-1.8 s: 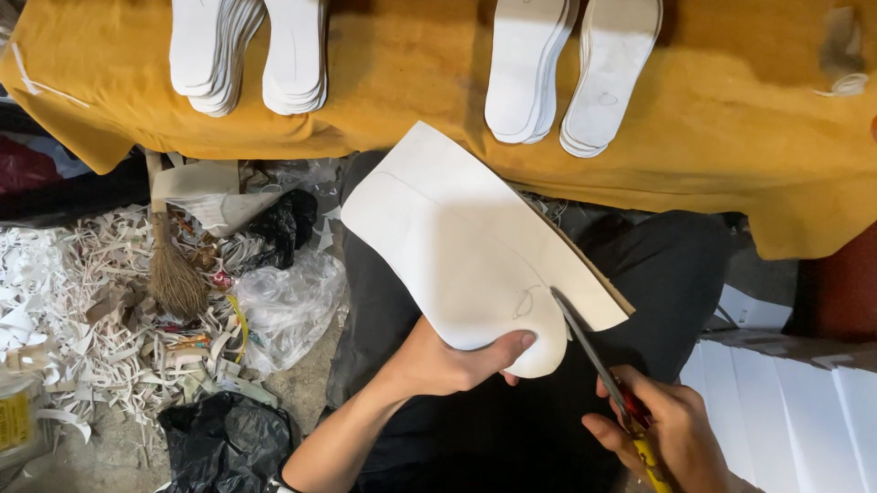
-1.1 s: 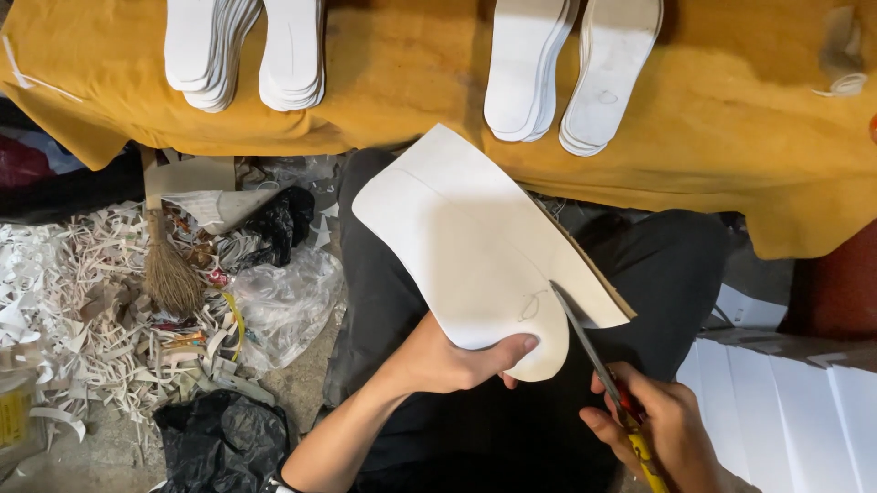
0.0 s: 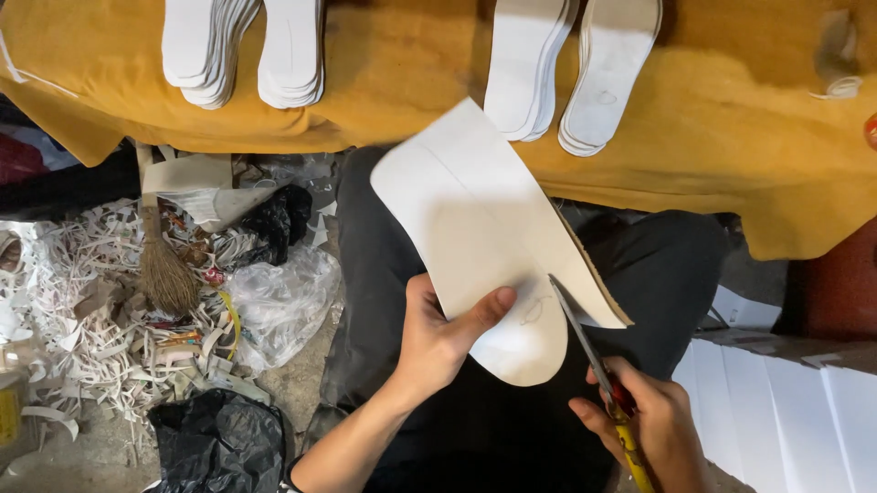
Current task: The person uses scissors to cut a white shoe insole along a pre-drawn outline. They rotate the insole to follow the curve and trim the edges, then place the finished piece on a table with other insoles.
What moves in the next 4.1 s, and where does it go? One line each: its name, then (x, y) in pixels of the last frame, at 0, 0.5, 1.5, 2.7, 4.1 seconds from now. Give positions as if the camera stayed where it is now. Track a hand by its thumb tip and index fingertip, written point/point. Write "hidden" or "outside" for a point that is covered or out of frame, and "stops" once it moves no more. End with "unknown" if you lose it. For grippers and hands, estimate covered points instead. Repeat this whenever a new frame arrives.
white insole: (476, 249) (456, 228) (483, 249) (503, 255) (504, 274)
left hand: (508, 293)/(500, 303) (515, 295)/(514, 294) (525, 299)/(528, 277) (532, 301)/(540, 291) (522, 285)/(491, 334)

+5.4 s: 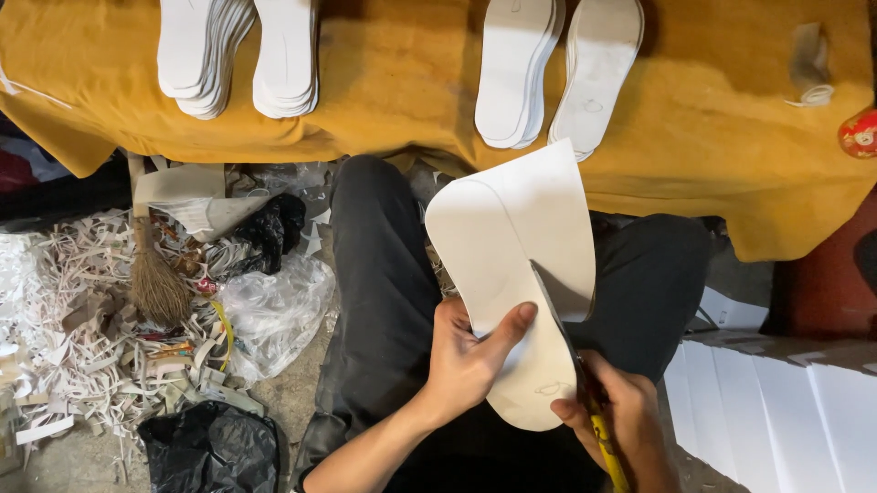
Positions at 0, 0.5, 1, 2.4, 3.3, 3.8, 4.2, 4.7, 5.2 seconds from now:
white insole: (504, 290) (505, 293) (502, 298) (505, 312) (512, 310) (507, 311) (506, 312) (507, 327) (505, 333)
left hand: (529, 307)/(520, 338) (510, 264)/(469, 314) (504, 270)/(468, 323) (506, 273)/(483, 320) (520, 275)/(488, 319) (515, 272)/(502, 311) (517, 279)/(519, 301) (530, 296)/(509, 328) (532, 302)/(517, 329)
right hand: (551, 400)/(569, 371) (553, 411)/(567, 377) (541, 399)/(562, 371) (540, 390)/(559, 371) (542, 383)/(565, 370) (545, 386)/(567, 370) (551, 388)/(569, 370) (557, 394)/(577, 377) (561, 401)/(582, 371)

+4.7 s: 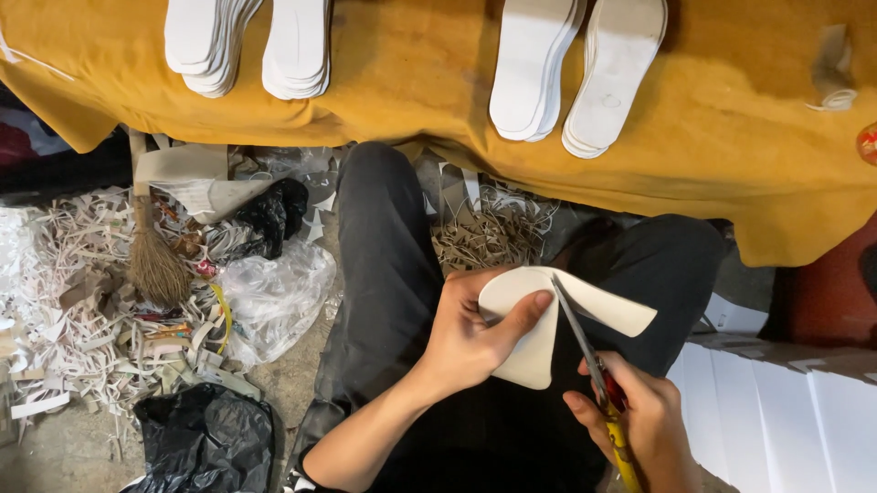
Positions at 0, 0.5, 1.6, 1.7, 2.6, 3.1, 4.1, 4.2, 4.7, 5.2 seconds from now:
scissors with red and yellow handles: (603, 394) (611, 391) (625, 395) (628, 394) (640, 390) (651, 385) (590, 280) (602, 277) (636, 250) (594, 264)
white insole: (523, 323) (523, 330) (515, 348) (513, 349) (504, 358) (499, 367) (559, 184) (563, 190) (626, 288) (532, 47)
left hand: (549, 293)/(525, 325) (552, 300)/(535, 327) (557, 327)/(532, 348) (558, 327)/(533, 348) (557, 338)/(571, 341) (559, 350)/(548, 360) (488, 107)/(500, 87) (493, 120)/(499, 101) (525, 279)/(517, 272) (501, 110)/(487, 105)
right hand: (565, 392)/(586, 376) (569, 399)/(591, 370) (583, 405)/(612, 378) (587, 406)/(613, 377) (593, 406)/(632, 381) (606, 409)/(649, 385) (630, 268)/(554, 246) (637, 267)/(563, 260) (641, 263)/(586, 249) (593, 256)/(564, 252)

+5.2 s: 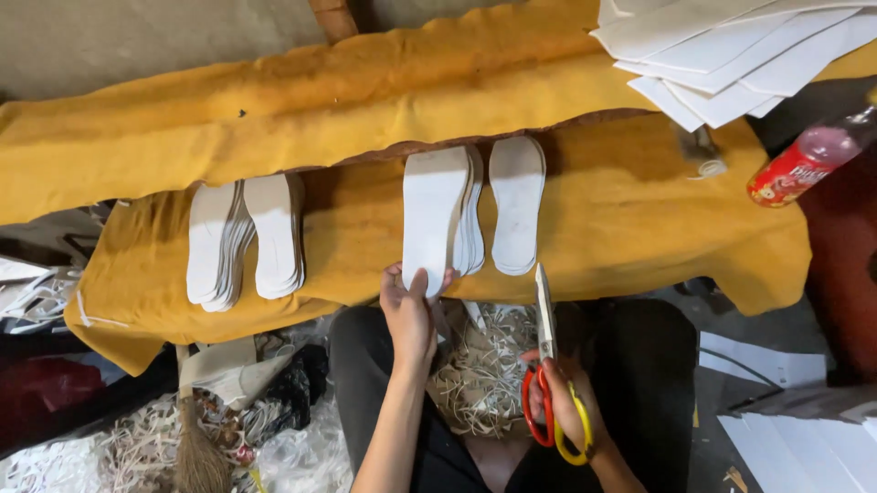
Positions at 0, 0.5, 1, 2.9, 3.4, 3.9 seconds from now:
scissors with red and yellow handles: (551, 367) (548, 371) (518, 380) hidden hidden (557, 431)
white insole: (433, 219) (444, 209) (453, 180) (456, 201) stops
white sheet with traced insole outline: hidden outside outside outside outside (546, 245)
left hand: (421, 270)/(411, 268) (465, 258)/(416, 238) (483, 205)/(422, 172) (702, 13)/(654, 7) outside (522, 351)/(525, 323)
right hand: (545, 360)/(523, 361) (538, 360)/(516, 363) (507, 383)/(492, 368) unknown

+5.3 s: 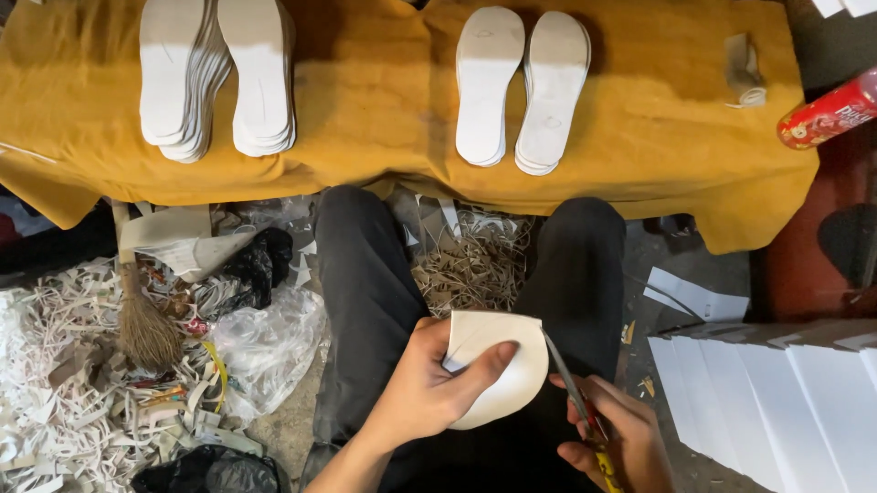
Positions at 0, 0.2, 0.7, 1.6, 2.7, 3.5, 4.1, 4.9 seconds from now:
scissors with red and yellow handles: (584, 415) (583, 420) (577, 419) (604, 420) (620, 418) (620, 417) (562, 388) (574, 402)
white sheet with traced insole outline: (496, 364) (497, 364) (495, 362) (489, 370) (489, 390) (482, 391) (468, 299) (435, 326)
left hand: (511, 347)/(514, 354) (511, 346)/(511, 356) (510, 336)/(487, 371) (516, 346)/(474, 371) (528, 364)/(466, 374) (513, 376)/(490, 381) (507, 379)/(505, 305) (533, 325)/(535, 353)
right hand: (553, 441)/(554, 381) (553, 436)/(551, 384) (551, 425)/(555, 399) (572, 440)/(594, 396) (585, 442)/(608, 393) (587, 437)/(609, 398) (531, 384)/(545, 368) (545, 402)/(555, 385)

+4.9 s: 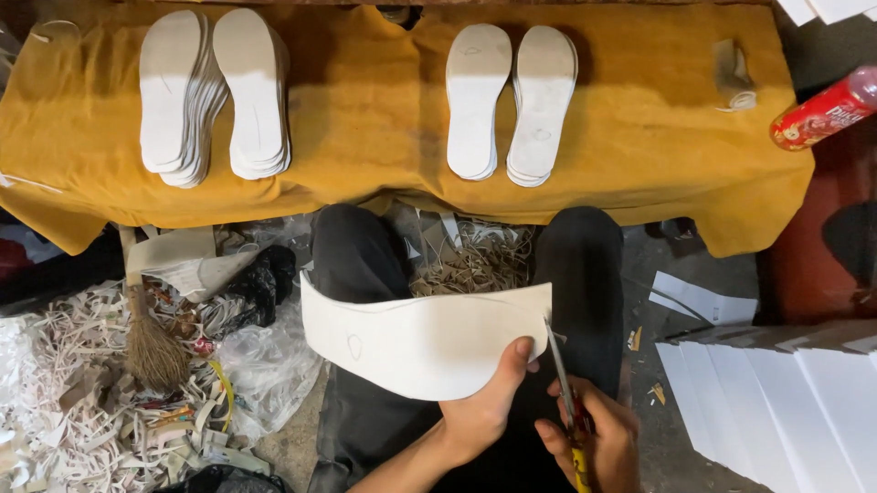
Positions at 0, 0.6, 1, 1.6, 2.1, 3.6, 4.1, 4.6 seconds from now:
scissors with red and yellow handles: (571, 415) (573, 418) (571, 421) (570, 418) (578, 420) (579, 416) (571, 376) (521, 398)
white sheet with traced insole outline: (428, 342) (418, 337) (420, 324) (415, 312) (419, 300) (440, 284) (458, 276) (440, 263)
left hand: (524, 339)/(528, 367) (527, 341)/(531, 367) (507, 331)/(519, 343) (503, 344)/(493, 336) (512, 348)/(499, 347) (519, 353)/(515, 333) (520, 366)/(518, 327) (485, 327)/(486, 324)
right hand: (542, 416)/(552, 398) (541, 420)/(553, 396) (540, 422)/(557, 403) (540, 425)/(558, 400) (544, 424)/(564, 395) (544, 427)/(572, 406) (556, 388)/(540, 373) (507, 399)/(498, 380)

